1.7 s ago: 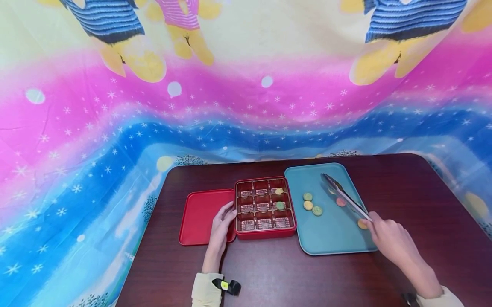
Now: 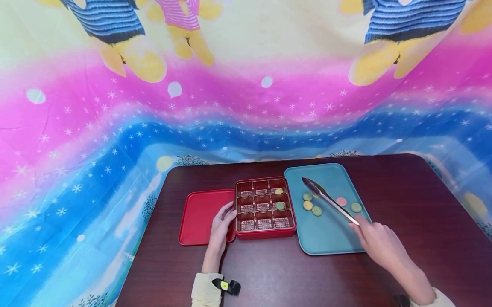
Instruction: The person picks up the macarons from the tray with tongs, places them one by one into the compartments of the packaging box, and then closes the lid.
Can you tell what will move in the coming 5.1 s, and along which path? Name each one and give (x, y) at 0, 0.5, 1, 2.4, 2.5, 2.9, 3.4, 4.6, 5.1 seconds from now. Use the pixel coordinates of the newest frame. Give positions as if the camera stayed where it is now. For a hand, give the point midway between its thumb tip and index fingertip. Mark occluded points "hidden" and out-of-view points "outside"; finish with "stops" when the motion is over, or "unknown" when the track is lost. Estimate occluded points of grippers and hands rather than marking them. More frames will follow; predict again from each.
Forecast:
metal tongs: (331, 201) (328, 203) (323, 205) (310, 215) (309, 215) (307, 219) (306, 221) (303, 222) (307, 220)
right hand: (356, 227) (352, 227) (349, 230) (340, 240) (339, 241) (336, 242) (336, 245) (331, 248) (334, 244)

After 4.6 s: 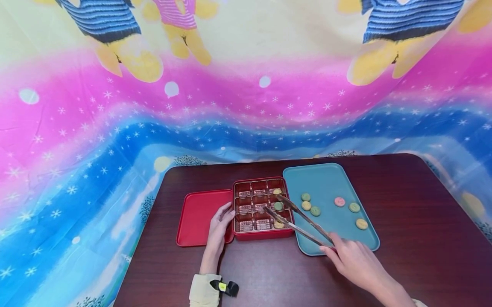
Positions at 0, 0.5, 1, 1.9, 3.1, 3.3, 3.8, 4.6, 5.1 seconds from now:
metal tongs: (301, 223) (306, 221) (309, 217) (326, 207) (338, 216) (339, 216) (345, 216) (356, 216) (358, 216)
right hand: (329, 249) (332, 245) (335, 240) (353, 234) (358, 236) (361, 237) (367, 240) (377, 239) (379, 240)

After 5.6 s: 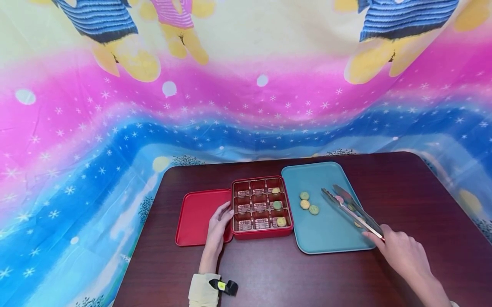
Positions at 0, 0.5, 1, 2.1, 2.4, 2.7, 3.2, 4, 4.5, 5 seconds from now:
metal tongs: (357, 215) (357, 215) (356, 214) (356, 213) (357, 211) (357, 209) (354, 204) (346, 199) (348, 209) (354, 222)
pink macaron: (339, 199) (339, 199) (339, 199) (342, 199) (341, 198) (343, 197) (342, 195) (328, 207) stops
right hand: (379, 240) (379, 241) (377, 239) (378, 240) (379, 238) (380, 237) (378, 233) (372, 226) (373, 233) (381, 245)

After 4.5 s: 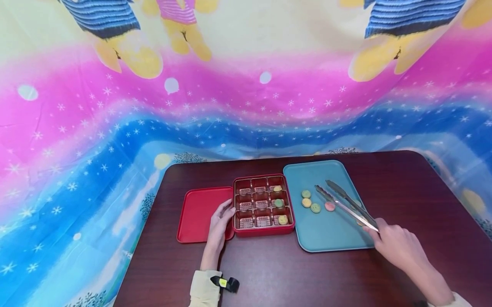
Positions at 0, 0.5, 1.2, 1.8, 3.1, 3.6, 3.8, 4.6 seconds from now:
metal tongs: (351, 208) (357, 221) (361, 224) (361, 214) (334, 188) (322, 185) (317, 183) (296, 181)
right hand: (376, 232) (383, 244) (390, 249) (390, 241) (362, 213) (349, 206) (346, 208) (323, 201)

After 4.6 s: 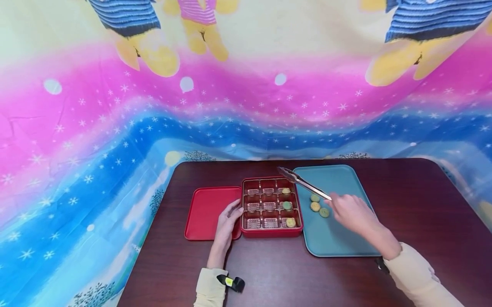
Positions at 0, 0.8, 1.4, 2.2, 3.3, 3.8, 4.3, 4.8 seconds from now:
metal tongs: (306, 184) (284, 189) (289, 181) (313, 190) (342, 194) (345, 202) (348, 210) (344, 210)
right hand: (333, 205) (310, 206) (312, 200) (336, 209) (363, 220) (370, 228) (372, 233) (369, 233)

